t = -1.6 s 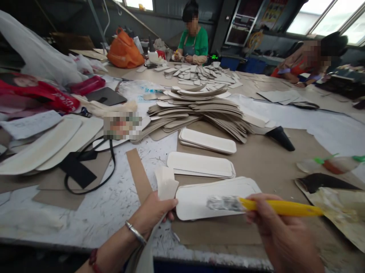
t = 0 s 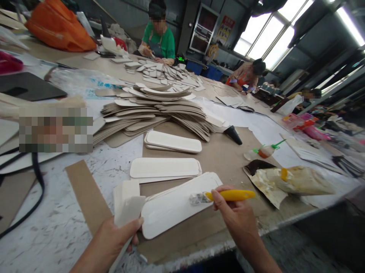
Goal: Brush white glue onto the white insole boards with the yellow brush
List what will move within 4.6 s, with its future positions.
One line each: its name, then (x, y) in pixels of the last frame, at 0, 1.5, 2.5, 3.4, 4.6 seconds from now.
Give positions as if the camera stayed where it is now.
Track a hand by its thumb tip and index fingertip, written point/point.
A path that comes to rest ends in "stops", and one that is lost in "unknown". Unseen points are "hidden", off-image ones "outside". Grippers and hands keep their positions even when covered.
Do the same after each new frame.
yellow glue brush: (224, 196) (217, 198) (212, 214) (179, 241) (168, 201)
bunch of white strips: (125, 216) (124, 221) (101, 236) outside outside
thin white strip: hidden hidden hidden (153, 237) (182, 216)
left hand: (147, 214)/(139, 227) (143, 218)/(140, 228) (130, 230)/(126, 236) outside outside
right hand: (218, 190)/(218, 192) (206, 194)/(208, 196) (202, 207)/(195, 211) (155, 249)/(164, 255) (161, 216)/(169, 218)

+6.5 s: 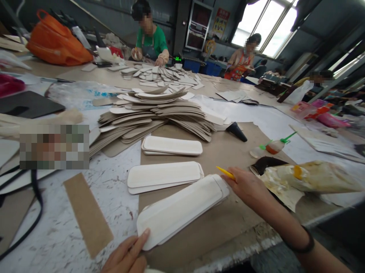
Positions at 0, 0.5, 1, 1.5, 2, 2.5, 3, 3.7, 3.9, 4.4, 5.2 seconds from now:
yellow glue brush: (229, 175) (233, 181) (240, 192) (224, 187) (227, 186) (231, 191) (228, 195) (228, 179) (228, 176) (250, 204) (193, 223)
bunch of white strips: hidden hidden outside outside (118, 253) (102, 263) (91, 259) (96, 213) (109, 226) (114, 251) (120, 246)
white insole board: (180, 211) (180, 211) (180, 211) (180, 211) (182, 211) (178, 221) (173, 222) (163, 176) stops
thin white strip: (181, 212) (182, 215) (182, 215) (182, 215) (182, 213) (178, 223) (173, 222) (163, 176) stops

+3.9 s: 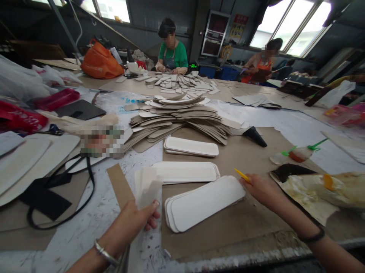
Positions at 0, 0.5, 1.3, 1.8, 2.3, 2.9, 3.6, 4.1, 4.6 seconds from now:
yellow glue brush: (246, 178) (269, 200) (212, 212) (260, 210) (191, 254) (221, 221) (236, 220) (210, 222) (262, 207)
bunch of white strips: (144, 205) (147, 225) (150, 223) (147, 221) (147, 220) (148, 220) (148, 221) (148, 223) (141, 222)
left hand: (160, 200)/(158, 211) (166, 221)/(163, 226) (164, 225)/(164, 233) (165, 221)/(163, 234) (166, 222)/(164, 235) (164, 223)/(163, 237) (165, 220)/(163, 233) (163, 222)/(163, 233) (159, 219)/(159, 227)
right hand: (241, 178)/(242, 183) (252, 191)/(240, 193) (204, 209)/(207, 211) (240, 204)/(241, 204) (182, 246)/(175, 244) (213, 219)/(212, 220) (228, 217)/(223, 213) (205, 220)/(204, 220) (247, 200)/(247, 199)

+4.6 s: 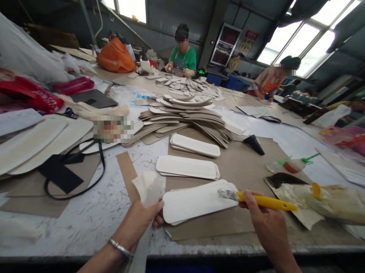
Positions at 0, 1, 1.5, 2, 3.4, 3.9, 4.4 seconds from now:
yellow glue brush: (258, 200) (211, 213) (215, 217) (204, 200) (238, 189) (231, 190) (222, 196)
bunch of white strips: (148, 203) (168, 224) (167, 226) (108, 265) (126, 229) (130, 227) (135, 224)
thin white strip: hidden (182, 215) (192, 223) (203, 220) (198, 200) (195, 203) (198, 200)
left hand: (165, 202)/(164, 210) (197, 240)/(196, 237) (190, 234)/(191, 224) (154, 251)/(155, 270) (153, 225)/(164, 225) unknown
right hand: (245, 193)/(245, 194) (186, 215)/(190, 224) (194, 211)/(192, 218) (195, 210)/(205, 216) (233, 191)/(231, 194) (230, 191)/(232, 192) (229, 197)/(224, 196)

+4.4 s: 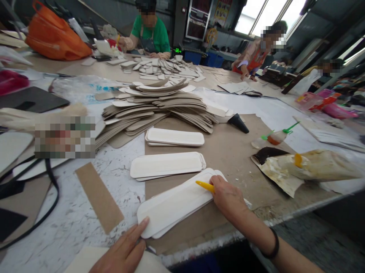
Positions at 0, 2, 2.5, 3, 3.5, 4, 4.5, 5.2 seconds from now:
yellow glue brush: (209, 187) (214, 177) (218, 182) (214, 183) (213, 184) (212, 184) (212, 184) (229, 180)
bunch of white strips: (97, 262) (100, 268) (102, 265) (104, 262) (118, 247) (133, 222) (130, 218) (126, 213)
left hand: (134, 256)/(147, 241) (128, 250)/(146, 242) unknown
right hand: (216, 188)/(211, 186) (201, 185)/(206, 188) (213, 185)/(214, 186) (214, 186)/(214, 186) (214, 186)/(214, 187) (214, 186)/(214, 187) (216, 188)/(214, 187) (226, 181)/(226, 182)

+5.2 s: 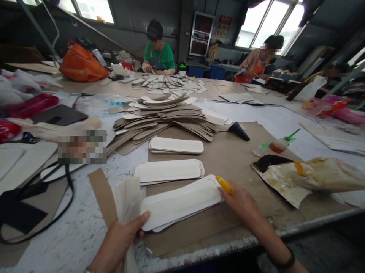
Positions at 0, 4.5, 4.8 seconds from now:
bunch of white strips: (128, 212) hidden (129, 225)
white insole board: (181, 203) (173, 169) (173, 169)
thin white strip: (181, 203) (173, 169) (173, 169)

